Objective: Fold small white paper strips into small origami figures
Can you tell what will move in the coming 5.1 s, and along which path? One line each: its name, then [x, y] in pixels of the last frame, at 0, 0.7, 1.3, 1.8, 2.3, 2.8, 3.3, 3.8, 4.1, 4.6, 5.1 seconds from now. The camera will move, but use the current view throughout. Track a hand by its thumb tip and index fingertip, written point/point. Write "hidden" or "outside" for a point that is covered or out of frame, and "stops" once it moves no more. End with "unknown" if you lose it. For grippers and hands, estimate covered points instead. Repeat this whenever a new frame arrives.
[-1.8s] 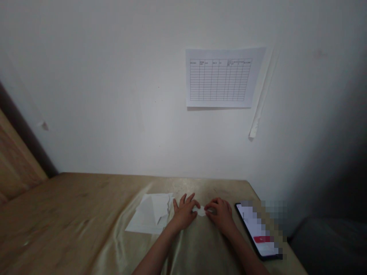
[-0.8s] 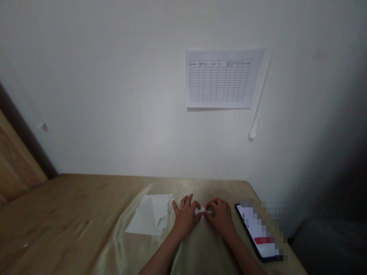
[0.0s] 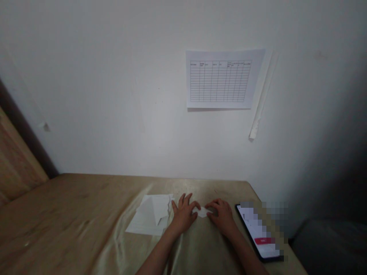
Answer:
left hand: [194, 216]/[199, 209] [198, 214]/[200, 215] [204, 219]/[202, 208] [197, 217]/[203, 208] [201, 217]/[203, 212] [202, 216]/[204, 213] [202, 213]/[203, 214] stops
right hand: [210, 214]/[206, 207] [209, 214]/[210, 214] [210, 213]/[206, 209] [211, 214]/[204, 211] [209, 215]/[203, 211] [208, 214]/[203, 214] stops

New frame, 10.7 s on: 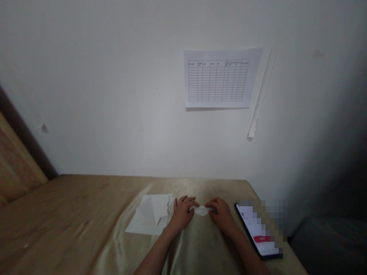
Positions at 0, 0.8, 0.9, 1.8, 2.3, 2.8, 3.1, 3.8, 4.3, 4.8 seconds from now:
left hand: [191, 212]/[199, 206] [197, 215]/[199, 208] [197, 215]/[199, 209] [200, 212]/[203, 211] [200, 216]/[203, 215] [201, 215]/[204, 214] [201, 214]/[203, 214] stops
right hand: [211, 212]/[205, 207] [207, 209]/[206, 208] [207, 209]/[205, 209] [210, 212]/[207, 213] [209, 215]/[206, 217] [208, 216]/[206, 216] stops

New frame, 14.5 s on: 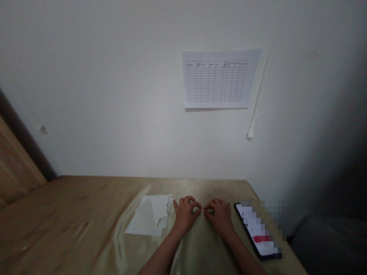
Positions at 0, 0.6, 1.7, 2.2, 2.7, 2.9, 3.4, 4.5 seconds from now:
left hand: [200, 210]/[202, 208] [200, 212]/[202, 208] [200, 213]/[202, 210] [202, 212]/[201, 210] [196, 214]/[201, 210] [195, 214]/[201, 210] [195, 214]/[201, 208] [197, 211]/[196, 201]
right hand: [206, 211]/[205, 210] [206, 210]/[205, 210] [207, 211]/[204, 209] [206, 212]/[204, 209] [212, 213]/[205, 208] [213, 213]/[206, 207] [214, 213]/[204, 207] [210, 208]/[208, 208]

